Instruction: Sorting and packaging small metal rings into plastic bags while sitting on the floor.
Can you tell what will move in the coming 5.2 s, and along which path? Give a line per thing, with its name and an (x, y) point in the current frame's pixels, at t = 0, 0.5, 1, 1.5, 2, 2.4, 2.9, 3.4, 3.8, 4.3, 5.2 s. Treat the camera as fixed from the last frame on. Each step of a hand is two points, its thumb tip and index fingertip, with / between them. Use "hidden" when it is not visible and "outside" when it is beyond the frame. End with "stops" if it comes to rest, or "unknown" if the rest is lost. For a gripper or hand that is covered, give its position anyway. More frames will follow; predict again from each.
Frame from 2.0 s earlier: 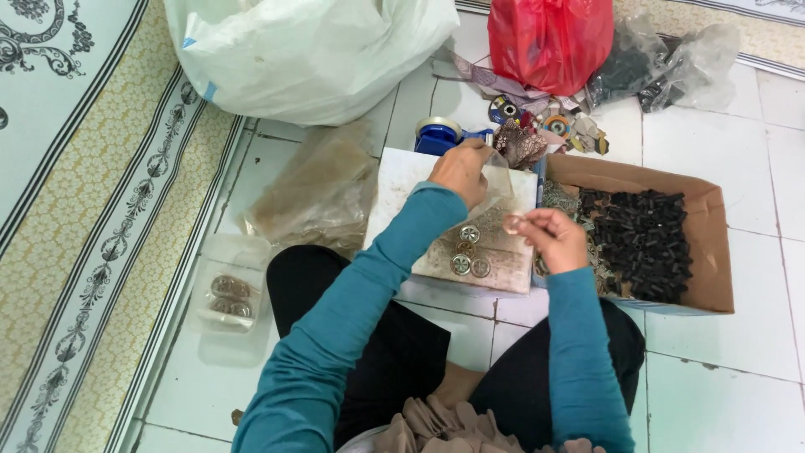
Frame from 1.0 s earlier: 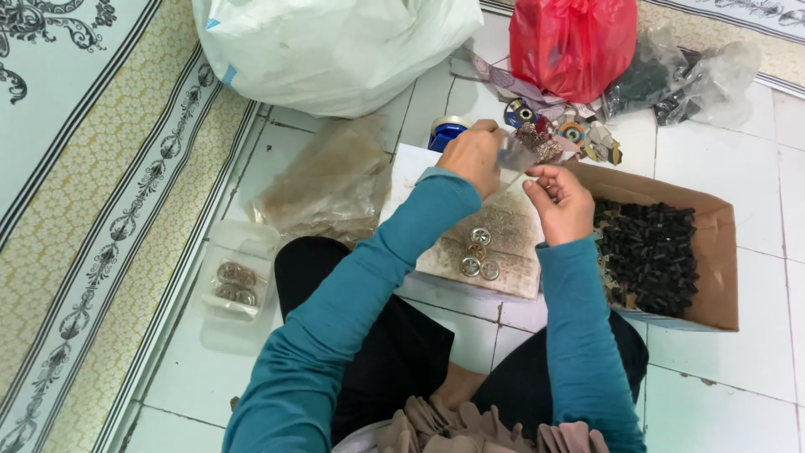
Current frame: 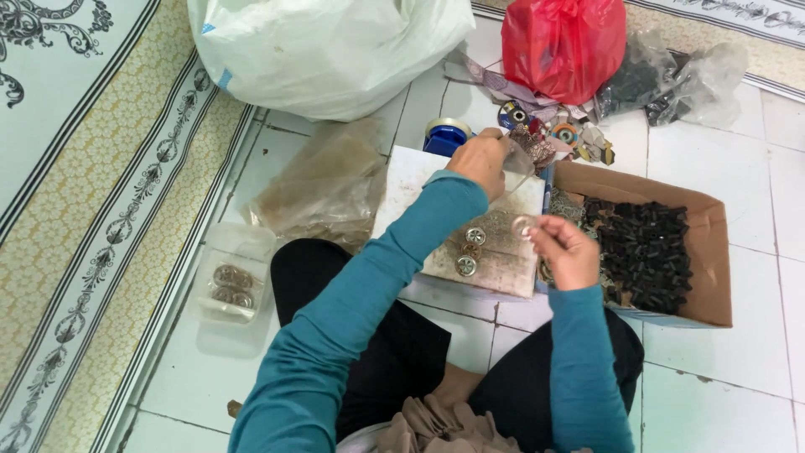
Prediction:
small clear plastic bag: (514, 167) (470, 181) (495, 144) (497, 147) (508, 155) (511, 165) (463, 178) (459, 170) (458, 169) (465, 171) (437, 181)
silver metal ring: (465, 266) (465, 266) (465, 266) (465, 266) (471, 265) (538, 149) hidden hidden hidden hidden hidden
left hand: (496, 171)/(506, 145) (472, 147)/(477, 122) (478, 148)/(478, 128) (478, 150)/(478, 132) (487, 158)/(491, 133) (496, 161)/(502, 134) (460, 141)/(462, 114) (457, 136)/(457, 110) (455, 138)/(455, 112) (461, 150)/(464, 121) (432, 129)/(431, 106)
right hand: (531, 230)/(537, 216) (493, 139)/(499, 106) (509, 136)/(511, 94) (481, 245)/(482, 229) (473, 264)/(475, 254) (547, 150)/(561, 130) (513, 144)/(516, 124) (512, 194)/(511, 181) (472, 257)/(469, 237) (479, 250)/(481, 239) (493, 151)/(494, 132)

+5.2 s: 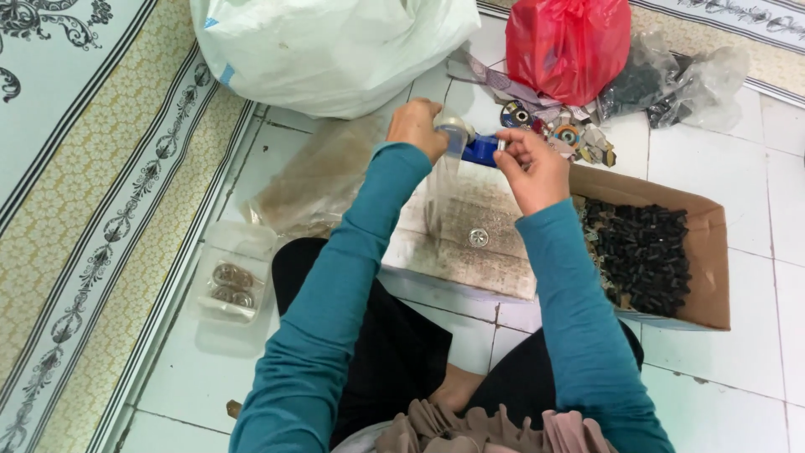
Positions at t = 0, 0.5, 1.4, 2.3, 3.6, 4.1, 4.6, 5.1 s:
small clear plastic bag: (441, 182) (455, 180) (477, 165) (465, 170) (469, 185) (454, 202) (458, 209) (451, 190)
silver metal ring: (478, 238) (479, 239) (511, 194) hidden hidden hidden hidden hidden
left hand: (438, 129)/(438, 107) (459, 147)/(462, 124) (472, 142)/(474, 113) (467, 132)/(463, 103) (400, 221)/(405, 207) (435, 240)/(425, 208) (449, 243)/(441, 241) (455, 246)/(447, 233)
right hand: (500, 154)/(501, 135) (475, 235)/(478, 214) (516, 195)/(524, 184) (481, 131)/(479, 120) (486, 187)/(485, 192) (467, 201)/(464, 199) (465, 199)/(462, 189) (464, 226)/(467, 220)

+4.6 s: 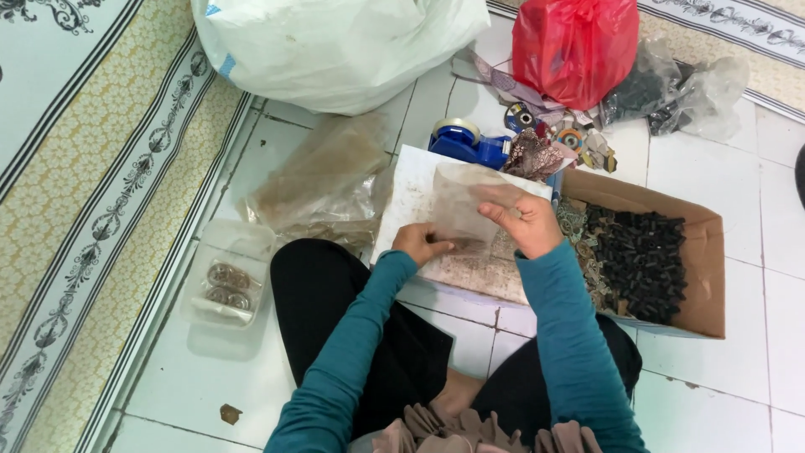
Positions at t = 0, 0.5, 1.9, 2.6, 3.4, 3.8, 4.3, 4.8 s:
small clear plastic bag: (467, 211) (458, 192) (468, 225) (478, 236) (458, 257) (457, 261) (458, 240) (460, 235)
left hand: (453, 245)/(444, 242) (460, 248)/(451, 234) (459, 238)/(448, 228) (446, 207)/(464, 203) (442, 266)/(451, 256) (444, 280)/(454, 266) (432, 255)/(428, 228) (466, 275)/(465, 242)
right hand: (478, 204)/(475, 193) (471, 229)/(475, 223) (478, 228)/(489, 222) (493, 228)/(484, 220) (484, 270)/(463, 260) (466, 286)/(462, 275) (478, 261)/(496, 241) (476, 248)/(485, 231)

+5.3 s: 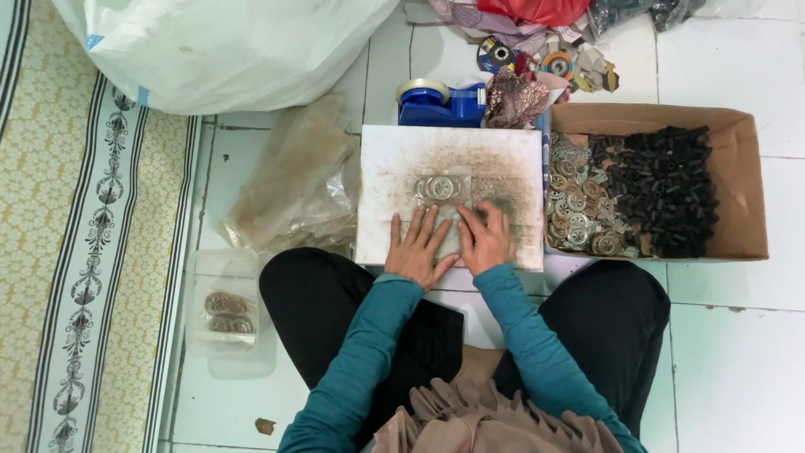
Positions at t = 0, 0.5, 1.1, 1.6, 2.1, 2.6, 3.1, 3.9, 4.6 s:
left hand: (457, 257)/(450, 219) (443, 256)/(445, 226) (438, 255)/(442, 226) (436, 243)/(430, 238) (427, 216)/(422, 202) (427, 221)/(441, 213) (406, 218)/(416, 202) (443, 233)/(445, 213) (433, 227)/(433, 217)
right hand: (460, 220)/(460, 208) (460, 220)/(460, 208) (448, 258)/(451, 229) (455, 246)/(453, 229) (457, 213)/(478, 226) (459, 210)/(475, 206) (463, 204)/(470, 206) (453, 223)/(455, 207) (448, 233)/(451, 221)

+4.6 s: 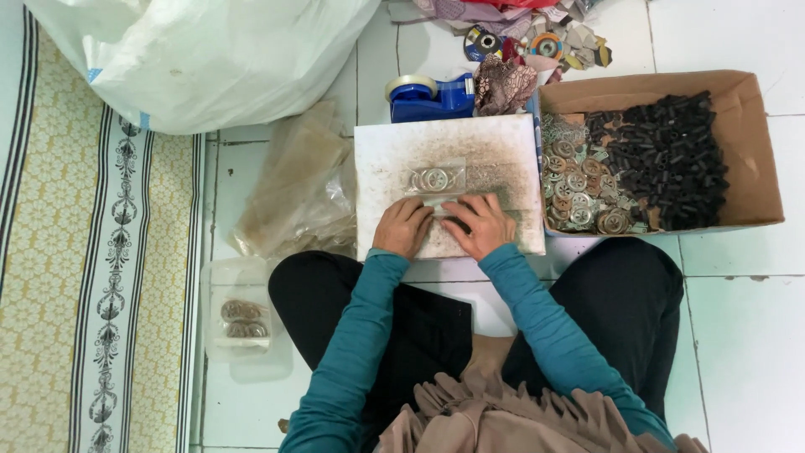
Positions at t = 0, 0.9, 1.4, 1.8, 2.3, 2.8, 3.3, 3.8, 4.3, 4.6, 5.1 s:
small clear plastic bag: (436, 186) (437, 187) (437, 186) (438, 186) (440, 192) (443, 204) stops
left hand: (431, 218)/(431, 208) (418, 206)/(404, 208) (411, 207)/(407, 204) (413, 214)/(420, 209) (423, 219)/(421, 217) (422, 229)/(420, 226) (424, 228)/(428, 228) (427, 228)/(425, 225) (421, 219)/(412, 220) (420, 219)/(416, 213) (433, 226)/(431, 216)
right hand: (443, 222)/(444, 209) (456, 203)/(467, 204) (455, 204)/(464, 199) (465, 208)/(459, 205) (462, 213)/(464, 210) (467, 223)/(473, 221) (469, 220)/(469, 219) (465, 223)/(469, 217) (466, 216)/(474, 214) (464, 214)/(470, 209) (458, 219)/(462, 213)

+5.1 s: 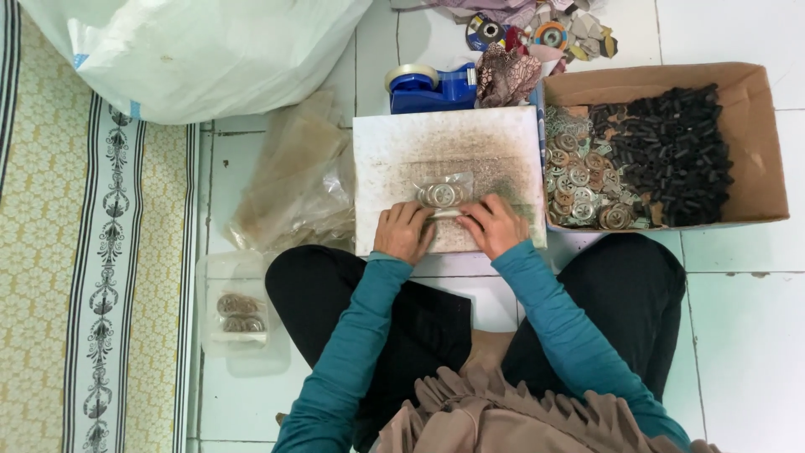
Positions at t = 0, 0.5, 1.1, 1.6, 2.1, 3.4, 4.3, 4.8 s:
brown patterned cloth scrap: (507, 77) (507, 77) (507, 77) (507, 77) (503, 71) (499, 64) (511, 61) (517, 58)
left hand: (433, 223)/(432, 212) (429, 209)/(424, 206) (419, 206)/(438, 202) (426, 210)/(439, 207) stops
right hand: (459, 217)/(463, 210) (460, 206)/(467, 203) (461, 199)/(467, 204) (460, 203)/(468, 201) (488, 72)/(486, 68) (474, 92)/(466, 82) (487, 64)/(501, 62) (455, 83)/(443, 75)

